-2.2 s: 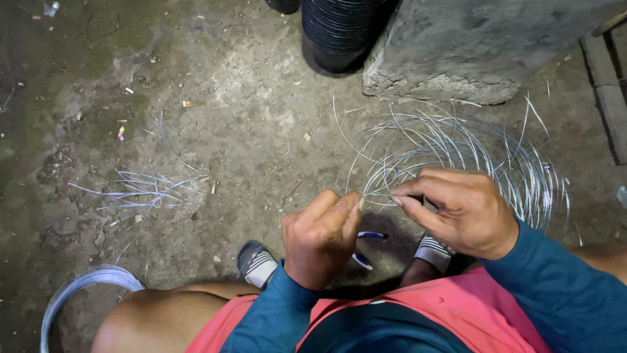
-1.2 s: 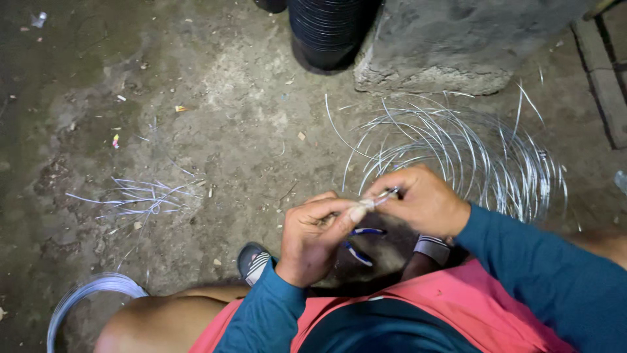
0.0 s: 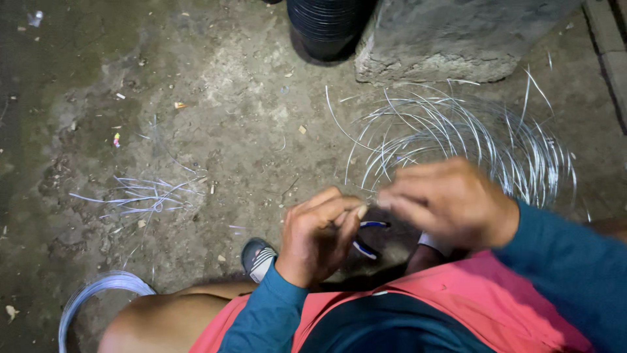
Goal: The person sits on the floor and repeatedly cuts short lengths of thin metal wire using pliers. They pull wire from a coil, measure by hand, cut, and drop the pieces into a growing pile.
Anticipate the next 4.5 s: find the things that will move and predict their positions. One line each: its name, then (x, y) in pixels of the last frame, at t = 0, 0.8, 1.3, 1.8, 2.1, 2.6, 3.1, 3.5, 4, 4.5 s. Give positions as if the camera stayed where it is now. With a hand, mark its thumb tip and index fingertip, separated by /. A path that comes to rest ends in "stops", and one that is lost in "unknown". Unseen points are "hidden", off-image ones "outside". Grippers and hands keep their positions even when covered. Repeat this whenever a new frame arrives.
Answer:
twisted wire piece with loop: (365, 204) (376, 213) (372, 212) (364, 205) (383, 219) (359, 202) (358, 198) (354, 194) (347, 186) (370, 198)
left hand: (359, 211)/(359, 208) (370, 222)/(372, 219) (363, 220)/(366, 216) (358, 209)/(356, 206) (373, 227)/(378, 222) (352, 208)/(354, 204) (351, 202)/(351, 200) (354, 202)/(355, 194) (343, 185)/(345, 188) (365, 211)/(362, 215)
right hand: (389, 206)/(387, 199) (380, 187)/(374, 187) (392, 196)/(386, 192) (383, 242)/(375, 236) (395, 191)/(389, 193) (384, 225)/(379, 225) (368, 218)/(360, 226) (369, 220)/(366, 218) (366, 219)/(361, 213) (392, 170)/(395, 185)

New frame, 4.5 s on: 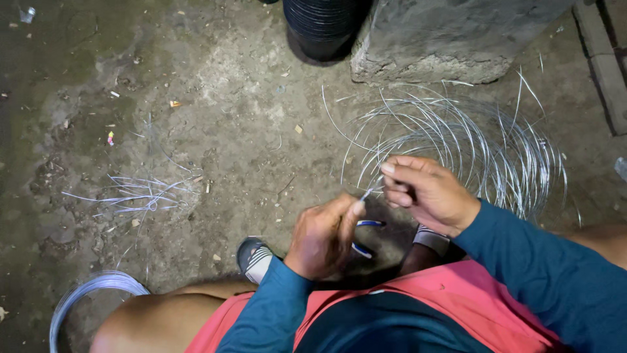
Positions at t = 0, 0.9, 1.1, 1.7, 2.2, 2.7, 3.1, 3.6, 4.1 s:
blue and white handled pliers: (360, 237) (360, 237) (360, 237) (360, 237) (360, 237) (290, 238) (241, 213) (233, 202) (224, 211)
twisted wire piece with loop: (366, 195) (319, 151) (285, 175) (284, 161) (287, 147) (264, 154) (263, 148) (271, 137) (270, 143)
left hand: (361, 208)/(358, 212) (338, 204)/(346, 204) (330, 203)/(338, 206) (318, 199)/(326, 194) (306, 192)/(313, 184) (294, 187)/(303, 184) (290, 182)/(295, 174) (285, 184)/(298, 174) (292, 192)/(303, 197)
right hand: (388, 167)/(391, 182) (373, 188)/(370, 190) (337, 217)/(340, 211) (342, 218)/(332, 207) (362, 268)/(362, 230) (360, 244)/(356, 228) (335, 199)/(347, 195) (322, 183)/(313, 164) (319, 187)/(310, 171)

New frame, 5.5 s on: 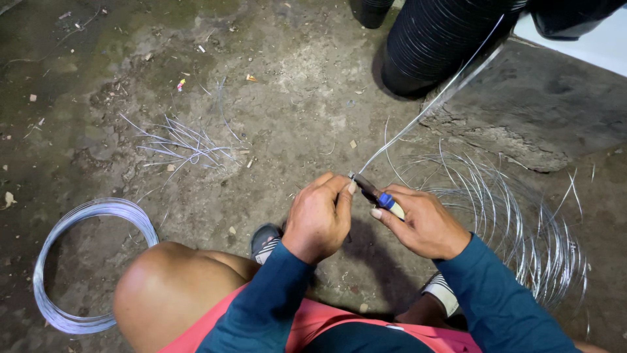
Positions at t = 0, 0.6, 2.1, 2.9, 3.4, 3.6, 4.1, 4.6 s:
blue and white handled pliers: (378, 197) (376, 195) (375, 197) (372, 194) (371, 194) (370, 195) (371, 195) (358, 244)
twisted wire piece with loop: (397, 138) (396, 138) (384, 128) (374, 126) (367, 123) stops
left hand: (350, 188)/(350, 187) (347, 181)/(344, 182) (345, 174)/(355, 180) (345, 178)/(343, 171) (343, 176)/(341, 171) (343, 175)/(344, 173) stops
right hand: (375, 215)/(382, 210) (374, 212)/(377, 203) (368, 209)/(371, 201) (367, 211)/(374, 205) (364, 211)/(372, 205) (365, 210)/(371, 205) (366, 208)/(373, 204) (360, 253)/(369, 252)

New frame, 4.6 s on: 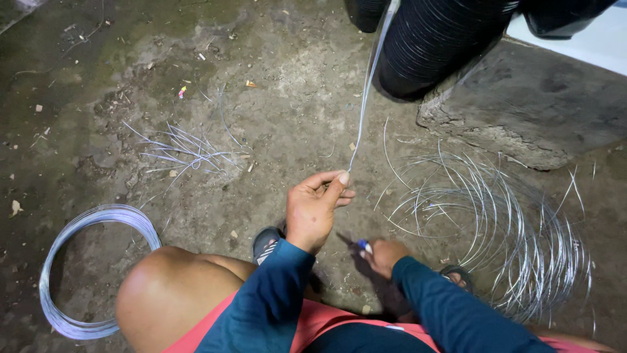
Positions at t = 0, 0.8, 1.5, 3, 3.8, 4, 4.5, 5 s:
blue and white handled pliers: (361, 245) (375, 276) (375, 276) (382, 197) (380, 197) (378, 199) stops
twisted wire piece with loop: (362, 123) (384, 134) (376, 133) (391, 129) (381, 124) (375, 124) (377, 123) (380, 123)
left hand: (343, 178)/(346, 173) (365, 193)/(369, 195) (360, 189)/(364, 185) (355, 185)/(357, 181) (348, 179)/(351, 179) (347, 179)/(349, 179) (343, 179)/(348, 178) (341, 179)/(350, 179)
right hand: (363, 254)/(372, 253) (375, 183)/(371, 184) (370, 197)/(365, 201) (374, 215)/(373, 202) (374, 214)/(380, 207) (372, 214)/(378, 208) (368, 212)/(373, 206) (369, 209)/(373, 201)

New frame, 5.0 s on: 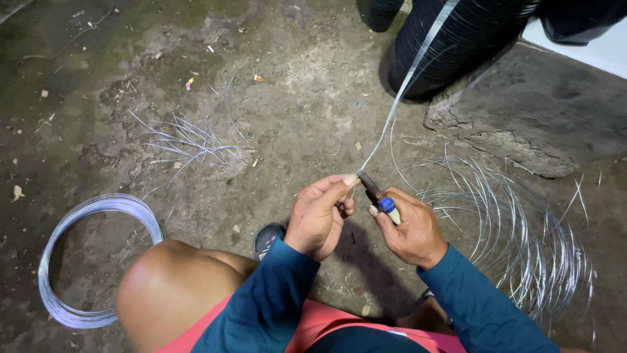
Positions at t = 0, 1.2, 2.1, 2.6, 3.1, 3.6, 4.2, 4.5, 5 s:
blue and white handled pliers: (380, 199) (400, 183) (364, 250) (367, 266) (371, 282) stops
twisted wire piece with loop: (388, 124) (351, 158) (230, 152) (208, 148) stops
long thin wire strand: hidden hidden hidden hidden hidden (435, 208) (358, 162) (368, 154) (388, 182)
left hand: (347, 180)/(355, 180) (370, 199)/(374, 200) (256, 157)/(254, 167) (272, 163)/(262, 163) (353, 229)/(348, 219) (401, 221)/(397, 213) (289, 98)/(297, 100) (280, 109)/(284, 109) (366, 149)/(375, 145)
right hand: (373, 210)/(378, 203) (384, 206)/(404, 208) (364, 259)/(370, 257) (388, 273)/(386, 267) (466, 241)/(471, 229) (462, 214)/(465, 210) (412, 217)/(414, 211) (440, 204)/(443, 194) (404, 216)/(401, 201)

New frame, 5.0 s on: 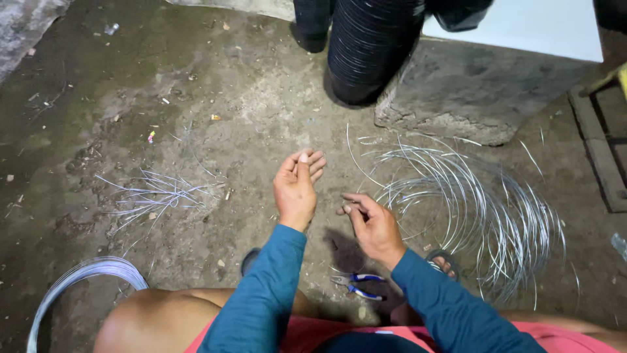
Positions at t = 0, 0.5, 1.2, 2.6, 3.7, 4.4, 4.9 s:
long thin wire strand: (328, 181) (328, 189) (369, 185) (320, 197) (319, 179) (335, 159) (335, 170)
left hand: (303, 157)/(312, 152) (325, 170)/(329, 173) (367, 191)/(369, 194) (297, 161)/(303, 163) (216, 135)/(226, 138) (282, 151)/(252, 144) (373, 196)/(368, 186)
right hand: (349, 208)/(343, 195) (330, 239)/(326, 236) (375, 184)/(375, 178) (334, 217)/(334, 208) (391, 195)/(396, 189) (386, 186)/(388, 190) (384, 191)/(387, 191)

